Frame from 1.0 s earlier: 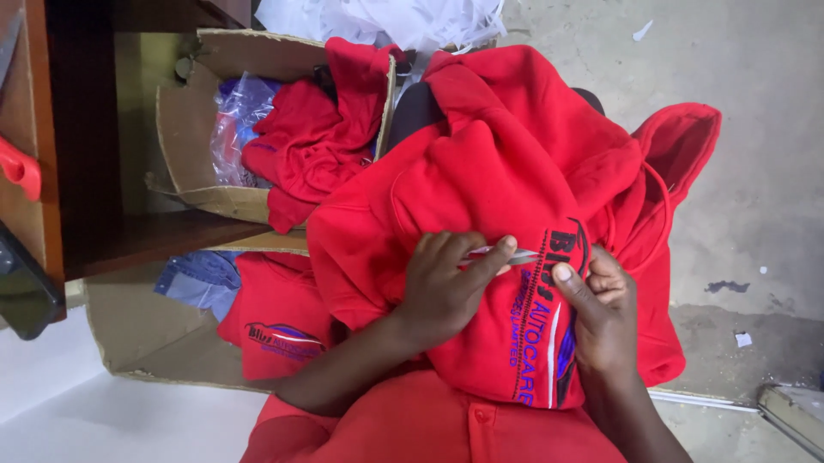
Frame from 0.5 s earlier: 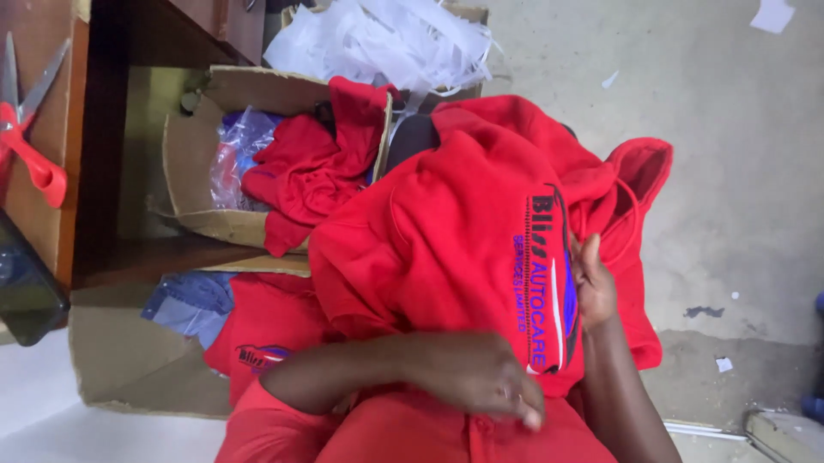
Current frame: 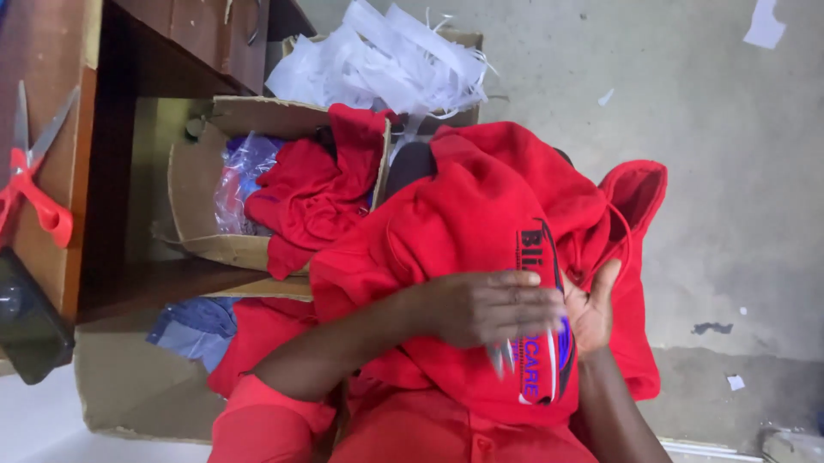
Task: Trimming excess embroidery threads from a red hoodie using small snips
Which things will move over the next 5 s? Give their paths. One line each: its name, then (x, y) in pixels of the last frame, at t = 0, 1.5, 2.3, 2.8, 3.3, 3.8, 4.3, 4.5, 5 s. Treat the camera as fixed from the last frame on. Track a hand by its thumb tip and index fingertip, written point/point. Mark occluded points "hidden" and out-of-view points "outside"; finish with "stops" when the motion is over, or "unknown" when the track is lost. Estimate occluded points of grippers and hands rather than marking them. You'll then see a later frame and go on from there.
red hoodie with embroidered logo: (489, 257) (491, 256) (493, 254) (495, 245) (498, 237) (497, 242) stops
small thread snips: (500, 354) (488, 274) (492, 272) (495, 258) (500, 246) (497, 243) (503, 236) stops
left hand: (478, 254)/(502, 222) (488, 293)/(498, 262) (486, 284)/(499, 261) (494, 267)/(508, 250) (496, 256)/(516, 243) (497, 247)/(517, 244) (507, 243)/(509, 245) (506, 244)/(505, 248) (499, 252)/(509, 237)
right hand: (614, 259)/(536, 238) (541, 288)/(522, 257) (544, 287)/(524, 259) (538, 288)/(517, 268) (539, 285)/(516, 271) (542, 288)/(519, 276) (541, 289)/(518, 280) (543, 290)/(519, 282) (557, 286)/(529, 278)

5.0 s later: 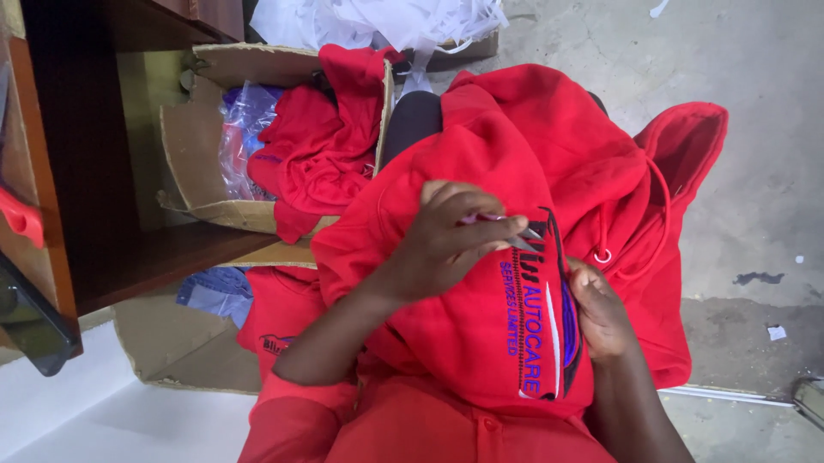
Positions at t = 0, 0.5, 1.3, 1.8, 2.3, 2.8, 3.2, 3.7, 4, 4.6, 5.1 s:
red hoodie with embroidered logo: (509, 221) (502, 230) (503, 230) (502, 230) (497, 244) (499, 243) (499, 240) (499, 242) (501, 240) (495, 248) (460, 276)
small thread snips: (507, 229) (512, 273) (522, 276) (467, 256) (481, 287) (494, 316) (500, 305) (511, 307) (508, 303) (491, 314) hidden
left hand: (506, 248)/(519, 231) (513, 290)/(509, 260) (523, 289)/(526, 266) (483, 270)/(485, 236) (502, 401)/(532, 385) (496, 336)/(506, 302) (500, 322)/(507, 291) (511, 316)/(521, 296) (505, 315)/(513, 291) (501, 340)/(513, 295) (437, 360)/(439, 321)
right hand: (576, 272)/(545, 260) (558, 272)/(538, 256) (556, 276)/(539, 267) (574, 289)/(549, 263) (572, 283)/(555, 255) (579, 268)/(560, 243) (575, 264)/(554, 238) (570, 267)/(549, 248) (568, 267)/(549, 247) (569, 268)/(548, 248) (558, 270)/(513, 258)

